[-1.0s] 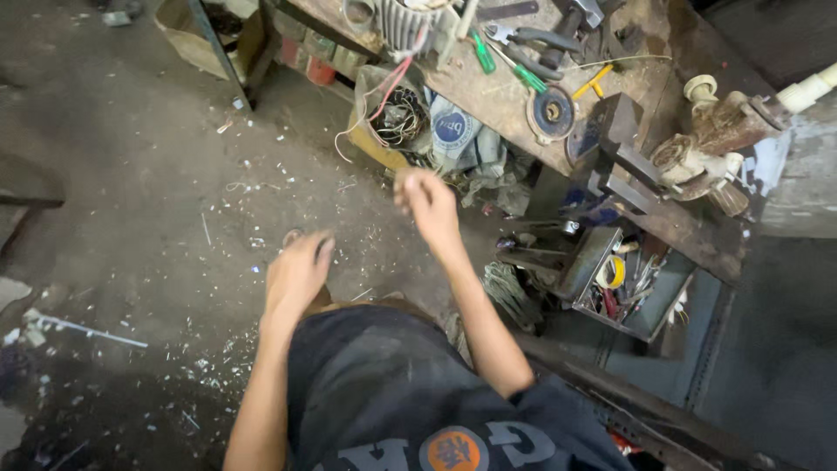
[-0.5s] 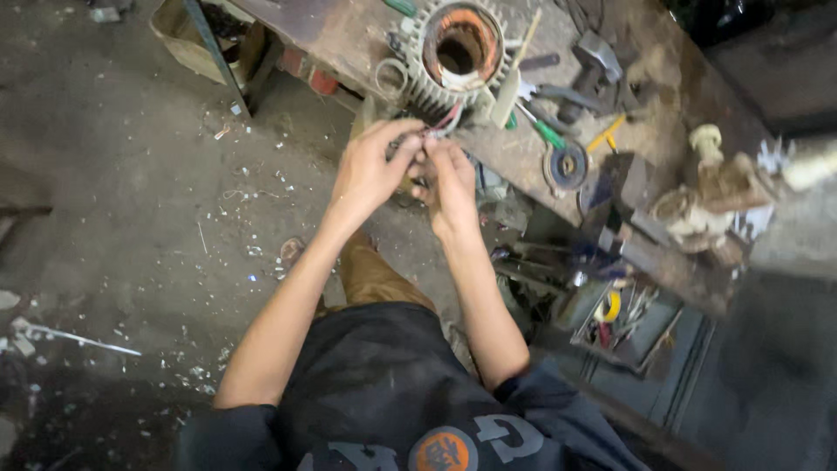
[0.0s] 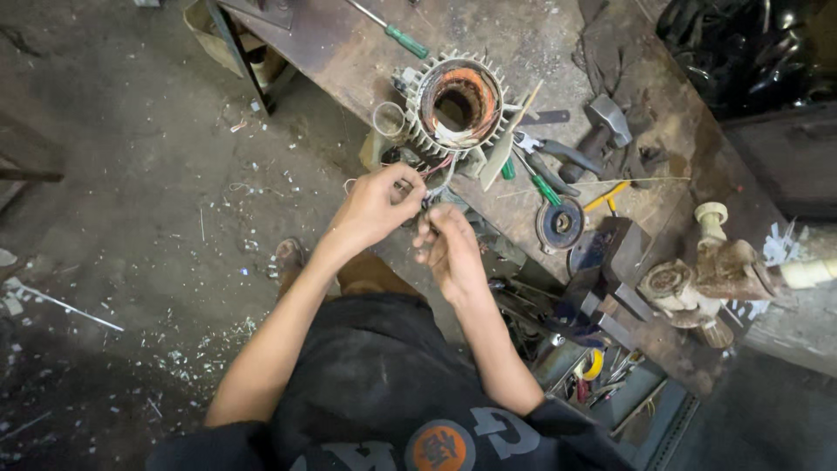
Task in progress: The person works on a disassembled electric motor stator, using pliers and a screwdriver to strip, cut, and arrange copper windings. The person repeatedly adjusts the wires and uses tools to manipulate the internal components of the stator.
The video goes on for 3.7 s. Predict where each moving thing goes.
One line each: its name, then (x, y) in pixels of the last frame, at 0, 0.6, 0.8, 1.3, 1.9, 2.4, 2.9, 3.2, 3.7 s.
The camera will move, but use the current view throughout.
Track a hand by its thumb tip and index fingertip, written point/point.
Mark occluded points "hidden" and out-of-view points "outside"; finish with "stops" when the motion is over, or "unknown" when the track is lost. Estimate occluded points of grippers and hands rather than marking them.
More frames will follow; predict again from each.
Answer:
red and white stator lead wires: (429, 181) (427, 166) (413, 163) hidden hidden hidden hidden hidden hidden
left hand: (420, 194)/(416, 188) (418, 175)/(417, 174) (389, 173)/(386, 164) (136, 175)/(159, 158) outside outside outside outside outside
right hand: (438, 211)/(433, 217) (430, 190)/(419, 187) (419, 188)/(403, 185) (173, 108)/(172, 123) outside outside outside outside unknown

